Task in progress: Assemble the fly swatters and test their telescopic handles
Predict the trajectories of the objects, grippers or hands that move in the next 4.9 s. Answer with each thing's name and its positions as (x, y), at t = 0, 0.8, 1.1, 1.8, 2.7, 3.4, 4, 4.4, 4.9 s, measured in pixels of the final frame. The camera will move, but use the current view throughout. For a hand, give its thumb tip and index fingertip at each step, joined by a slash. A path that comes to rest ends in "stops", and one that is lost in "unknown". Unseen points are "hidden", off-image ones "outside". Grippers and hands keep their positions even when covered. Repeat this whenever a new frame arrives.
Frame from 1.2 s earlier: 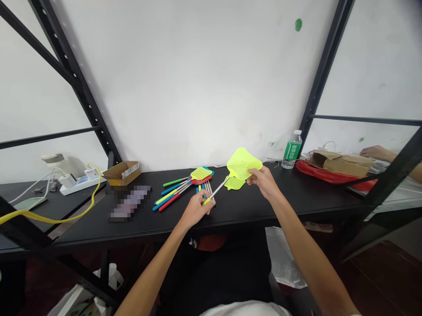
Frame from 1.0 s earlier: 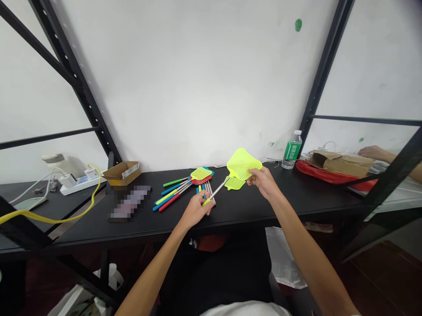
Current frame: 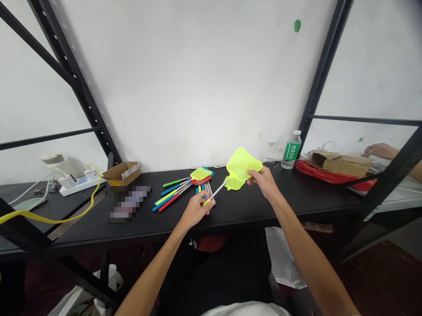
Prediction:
yellow fly swatter: (235, 170) (234, 172) (236, 179) (236, 179) (235, 179) (240, 176) (237, 176) stops
right hand: (247, 172)/(248, 172) (245, 172)/(246, 173) (251, 166)/(247, 163) (251, 167)/(246, 163) (251, 167)/(246, 163) (257, 164)/(253, 161) (253, 166)/(248, 161) (251, 168)/(247, 162) (249, 169)/(246, 163)

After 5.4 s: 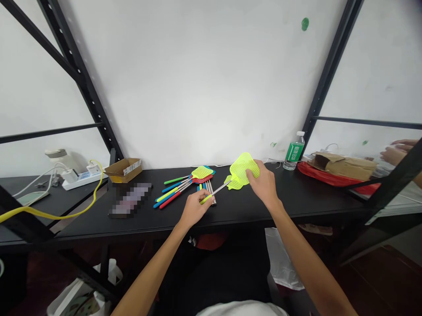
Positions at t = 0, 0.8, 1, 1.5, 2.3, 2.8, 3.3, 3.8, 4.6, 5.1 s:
yellow fly swatter: (235, 176) (234, 175) (234, 175) (211, 167) (194, 175) stops
telescopic metal rod: (211, 187) (211, 187) (211, 187) (211, 187) (211, 187) (217, 188) (220, 189) (228, 176) (235, 178) (238, 176)
yellow handle grip: (201, 187) (201, 187) (201, 187) (201, 187) (201, 187) (201, 187) (201, 187) (201, 187) (201, 191) (212, 191)
left hand: (214, 197)/(212, 201) (213, 199)/(212, 201) (213, 199)/(212, 201) (194, 188)/(195, 189) (189, 190)/(189, 188) (203, 199)/(202, 196) (203, 199)/(202, 195) (203, 199)/(199, 200) (201, 195)/(196, 202) (204, 195)/(202, 196)
right hand: (250, 170)/(251, 161) (248, 170)/(253, 163) (248, 170)/(254, 162) (251, 170)/(253, 159) (221, 194)/(216, 188) (217, 198)/(219, 198) (223, 196)/(227, 202) (228, 179)/(227, 185) (226, 183)/(225, 186) (227, 179)/(226, 181)

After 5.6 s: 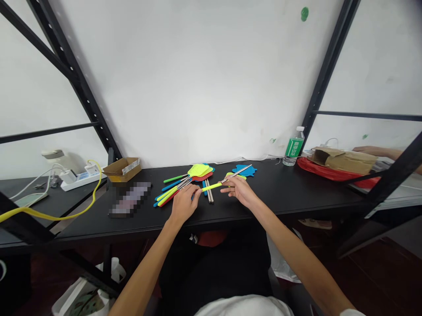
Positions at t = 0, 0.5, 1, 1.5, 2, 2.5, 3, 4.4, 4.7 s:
telescopic metal rod: (237, 173) (236, 173) (237, 171) (239, 169) (234, 172) (236, 175) (234, 177) (225, 178) (225, 180)
left hand: (200, 190)/(201, 192) (202, 192)/(203, 195) (203, 193)/(204, 196) (207, 196)/(205, 198) (208, 199)/(210, 197) (208, 198)/(209, 196) (208, 198)/(208, 196) (201, 192)/(203, 189) (201, 193)/(203, 189)
right hand: (226, 176)/(225, 179) (227, 176)/(226, 177) (226, 175)/(226, 177) (223, 178)/(224, 179) (218, 184)/(215, 182) (237, 167)/(235, 168) (232, 171)/(228, 174) (231, 173)/(229, 175) (231, 176)/(232, 180)

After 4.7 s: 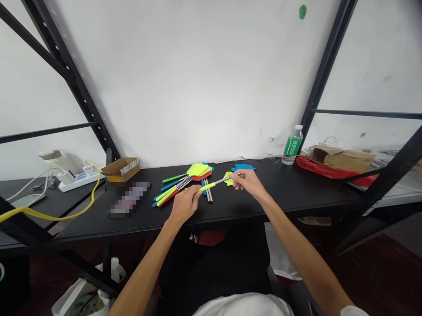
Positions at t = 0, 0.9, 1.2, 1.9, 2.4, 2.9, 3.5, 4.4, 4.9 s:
yellow mesh swatter head: (230, 179) (232, 181) (229, 186) (230, 189) (230, 190) (229, 191) (233, 185) (241, 172) (246, 169)
right hand: (230, 175)/(231, 179) (230, 188)/(231, 183) (229, 189)/(231, 177) (229, 196)/(235, 180) (230, 193)/(235, 180) (226, 201)/(234, 178) (231, 187)/(232, 178) (241, 171)/(241, 163) (245, 168)/(247, 161)

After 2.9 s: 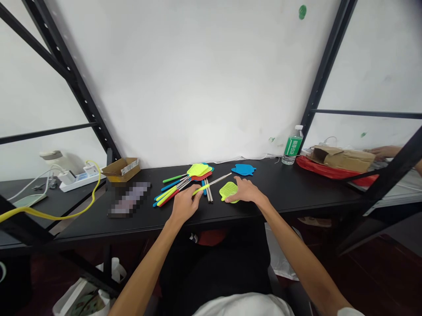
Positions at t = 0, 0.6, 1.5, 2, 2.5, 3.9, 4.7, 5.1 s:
yellow mesh swatter head: (229, 191) (233, 185) (241, 172) (246, 169) (247, 168) (250, 169) (249, 173) (249, 172)
right hand: (226, 201)/(234, 178) (231, 187)/(232, 178) (241, 171)/(241, 163) (244, 168)/(247, 161) (246, 167)/(249, 160) (250, 169)/(249, 161) (249, 173)/(246, 164) (249, 172)/(246, 164)

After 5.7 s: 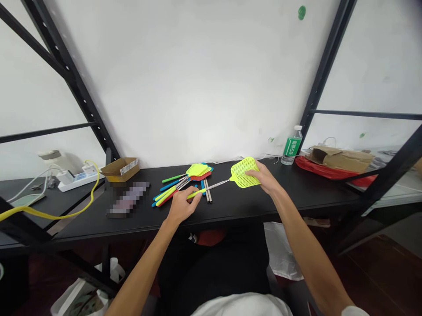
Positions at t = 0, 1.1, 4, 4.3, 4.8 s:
yellow mesh swatter head: (245, 173) (244, 174) (194, 170) stops
telescopic metal rod: (209, 192) (209, 192) (209, 192) (208, 191) (218, 190)
left hand: (201, 194)/(200, 195) (205, 196)/(206, 192) (194, 196)/(196, 191) (191, 195)/(195, 189) (189, 194)/(193, 186)
right hand: (247, 174)/(243, 164) (245, 170)/(243, 164) (181, 280)/(177, 263) (208, 187)/(208, 187) (217, 191)/(215, 185)

